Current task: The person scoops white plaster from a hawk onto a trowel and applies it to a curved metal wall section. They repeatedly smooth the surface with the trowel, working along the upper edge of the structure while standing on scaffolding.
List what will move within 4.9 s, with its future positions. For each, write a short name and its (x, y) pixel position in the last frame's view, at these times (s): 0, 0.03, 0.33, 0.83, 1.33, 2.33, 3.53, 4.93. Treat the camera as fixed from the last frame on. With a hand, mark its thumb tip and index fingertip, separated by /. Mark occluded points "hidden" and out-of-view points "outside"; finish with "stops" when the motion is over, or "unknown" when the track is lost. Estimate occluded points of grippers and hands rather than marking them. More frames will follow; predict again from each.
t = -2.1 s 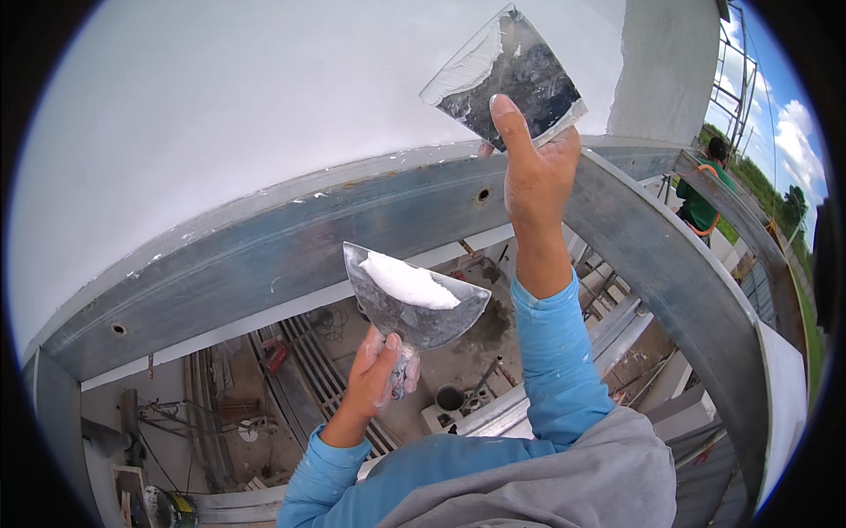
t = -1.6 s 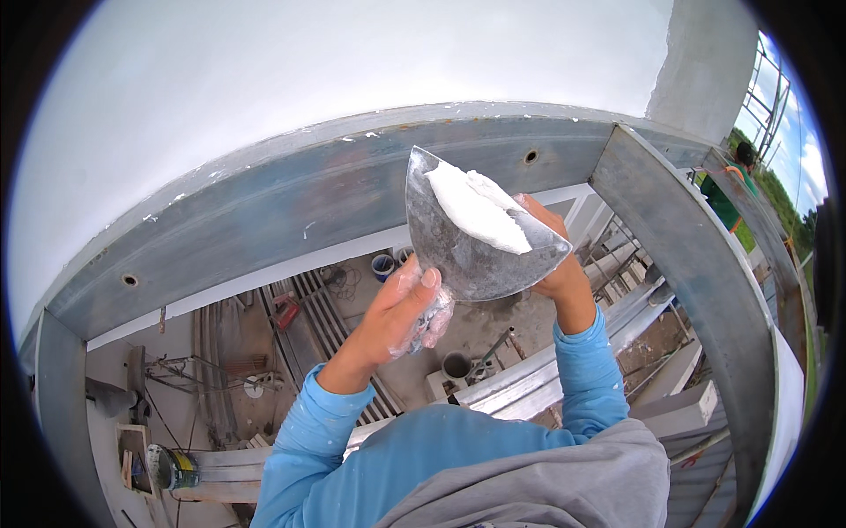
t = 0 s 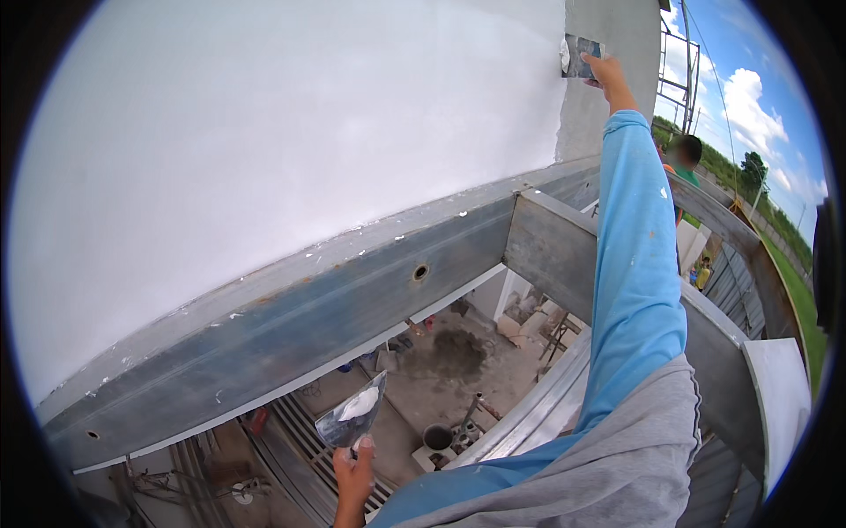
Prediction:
rectangular steel plastering blade: (582, 57) (582, 57) (564, 49) outside (248, 33) (573, 33) outside outside
wide half-round putty knife: (353, 413) (354, 414) (358, 419) (330, 438) (326, 446) (358, 420) (330, 453) (339, 446)
left hand: (365, 439)/(368, 439) (366, 439)/(370, 439) (368, 444)/(371, 445) (339, 465)/(345, 465) (338, 474)/(345, 473) (370, 444)/(370, 440) (342, 479)/(347, 477) (353, 471)/(354, 466)
right hand: (582, 50)/(584, 54) (581, 51)/(583, 55) (559, 40)/(559, 44) (466, 3)/outside (259, 51)/(273, 8) (568, 23)/(570, 29) (244, 24)/outside outside

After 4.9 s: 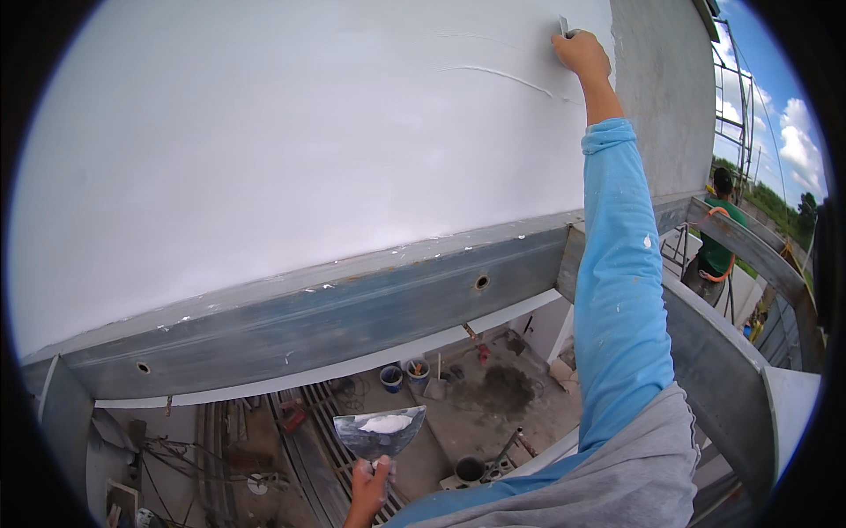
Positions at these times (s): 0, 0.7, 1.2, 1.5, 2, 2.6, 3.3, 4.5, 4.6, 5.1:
rectangular steel plastering blade: (566, 28) (363, 22) (586, 18) (637, 95) (615, 79) (413, 47) (638, 103) (443, 94) (415, 113) (644, 116)
wide half-round putty knife: (379, 433) (369, 446) (384, 441) (381, 438) (395, 431) (385, 441) (378, 436) (382, 436) (383, 436) (383, 429)
left hand: (386, 457)/(388, 455) (373, 471)/(377, 469) (388, 467)/(389, 465) (388, 463)/(390, 459) (402, 456)/(403, 455) (387, 466)/(390, 467) (384, 461)/(388, 459) (381, 459)/(385, 459) (384, 460)/(386, 460) (387, 452)/(391, 451)
right hand: (558, 39)/(570, 42) (380, 36)/(386, 19) outside/(602, 9) (632, 93)/(638, 103) (607, 91)/(610, 90) (427, 61)/(442, 46) (633, 103)/(640, 113) (450, 123)/(461, 91) (434, 133)/(436, 106) (637, 117)/(647, 129)

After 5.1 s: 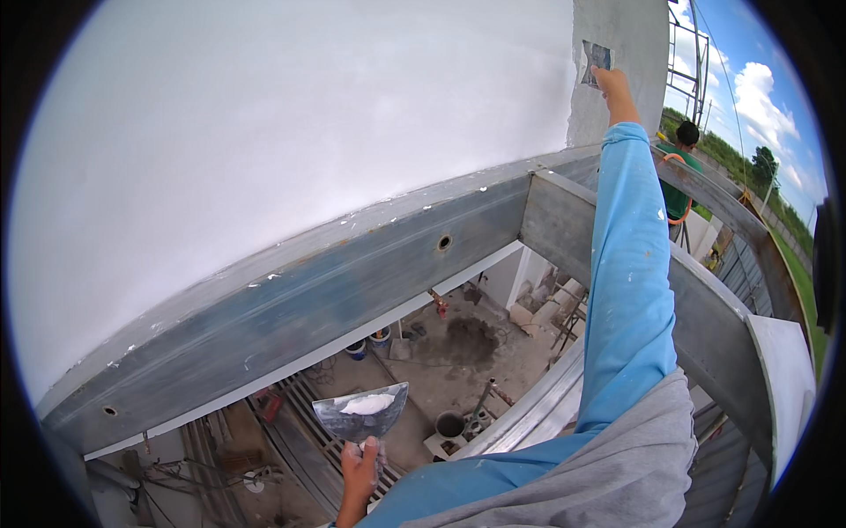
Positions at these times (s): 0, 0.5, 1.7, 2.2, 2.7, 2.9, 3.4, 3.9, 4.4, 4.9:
rectangular steel plastering blade: (596, 63) (574, 55) (467, 216) (397, 347) (384, 420) (419, 338) outside outside outside outside
wide half-round putty knife: (362, 413) (376, 406) (368, 379) (367, 383) (345, 409) (334, 403) (323, 435) (345, 417) (343, 418) (309, 446)
left hand: (373, 438)/(376, 435) (384, 430)/(386, 430) (362, 418)/(374, 396) (343, 427)/(363, 400) (317, 427)/(321, 402) (314, 429)/(318, 406) (337, 458)/(338, 453) (369, 434)/(364, 432) (361, 441)/(357, 445) (325, 469)/(327, 476)
right hand: (589, 64)/(599, 76) (569, 69)/(570, 62) (473, 239)/(464, 220) (419, 359)/(398, 349) (397, 423)/(380, 410) (452, 347)/(426, 326) outside outside outside outside

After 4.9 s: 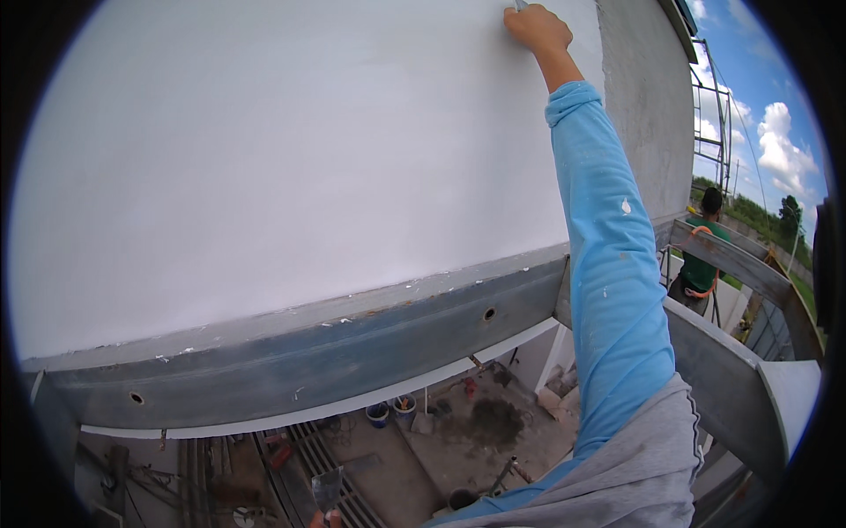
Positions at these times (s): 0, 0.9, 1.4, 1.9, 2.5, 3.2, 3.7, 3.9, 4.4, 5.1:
rectangular steel plastering blade: (521, 5) (619, 64) (610, 71) (553, 48) (375, 26) (613, 92) (545, 39) (561, 42) (596, 51) (612, 76)
wide half-round putty knife: (326, 488) (349, 489) (372, 476) (336, 482) (332, 490) (363, 488) (353, 490) (351, 482) (361, 489) (375, 474)
left hand: (338, 512)/(338, 519) (363, 511)/(363, 517) (388, 497)/(382, 503) (350, 506)/(348, 508) (342, 515)/(343, 520) (377, 513)/(371, 517) (364, 513)/(362, 520) (361, 506)/(360, 512) (371, 514)/(367, 515) (387, 497)/(382, 508)
right hand: (512, 7)/(523, 13) (613, 56)/(612, 62) (606, 61)/(607, 67) (532, 6)/(549, 16) (380, 22)/(398, 9) (611, 86)/(612, 92) (542, 42)/(551, 48) (472, 15)/(483, 16) (602, 38)/(603, 45) (605, 67)/(608, 73)

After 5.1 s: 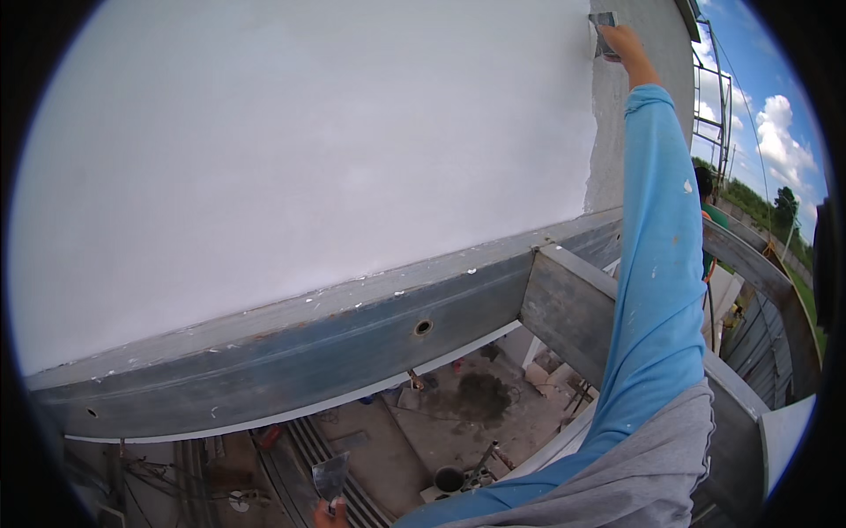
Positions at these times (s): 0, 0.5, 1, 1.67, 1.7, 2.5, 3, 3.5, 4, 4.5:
rectangular steel plastering blade: (604, 34) (606, 19) (604, 34) hidden hidden hidden (608, 39) outside outside outside
wide half-round putty knife: (329, 475) (323, 467) (331, 470) (301, 477) (300, 476) (303, 497) (320, 485) (320, 487) (299, 496) (305, 492)
left hand: (340, 500)/(339, 510) (333, 493)/(332, 498) (342, 495)/(338, 501) (311, 499)/(315, 513) (309, 499)/(313, 512) (316, 514)/(316, 525) (334, 510)/(333, 513) (331, 511)/(334, 516) (311, 519)/(311, 523) (317, 518)/(317, 522)
right hand: (595, 24)/(600, 31) outside/(602, 5) (600, 18)/(601, 30) outside outside outside (606, 31)/(606, 35) outside outside outside

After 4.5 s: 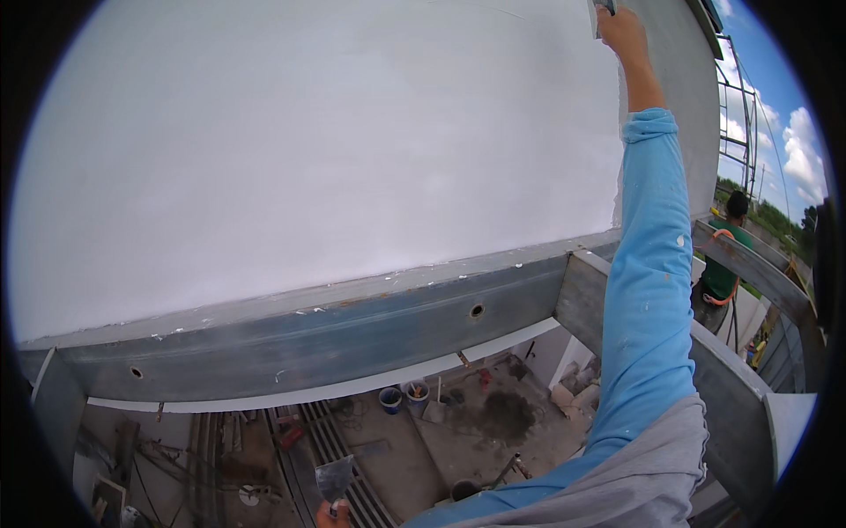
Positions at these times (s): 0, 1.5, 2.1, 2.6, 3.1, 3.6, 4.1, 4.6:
rectangular steel plastering blade: (601, 13) (345, 35) (619, 54) (614, 59) outside (323, 10) (627, 78) (606, 62)
wide half-round putty knife: (334, 478) (336, 477) (337, 473) (358, 469) (329, 473) (330, 480) (342, 468) (352, 473)
left hand: (344, 502)/(342, 509) (341, 502)/(339, 503) (345, 496)/(346, 503) (368, 492)/(367, 501) (338, 496)/(338, 501) (338, 504)/(338, 509) (350, 492)/(349, 503) (359, 496)/(356, 504)
right hand: (593, 4)/(603, 13) (364, 35)/(379, 28) (618, 49)/(619, 56) (608, 52)/(611, 55) outside (360, 12)/(367, 10) (623, 73)/(628, 83) (599, 75)/(604, 76)

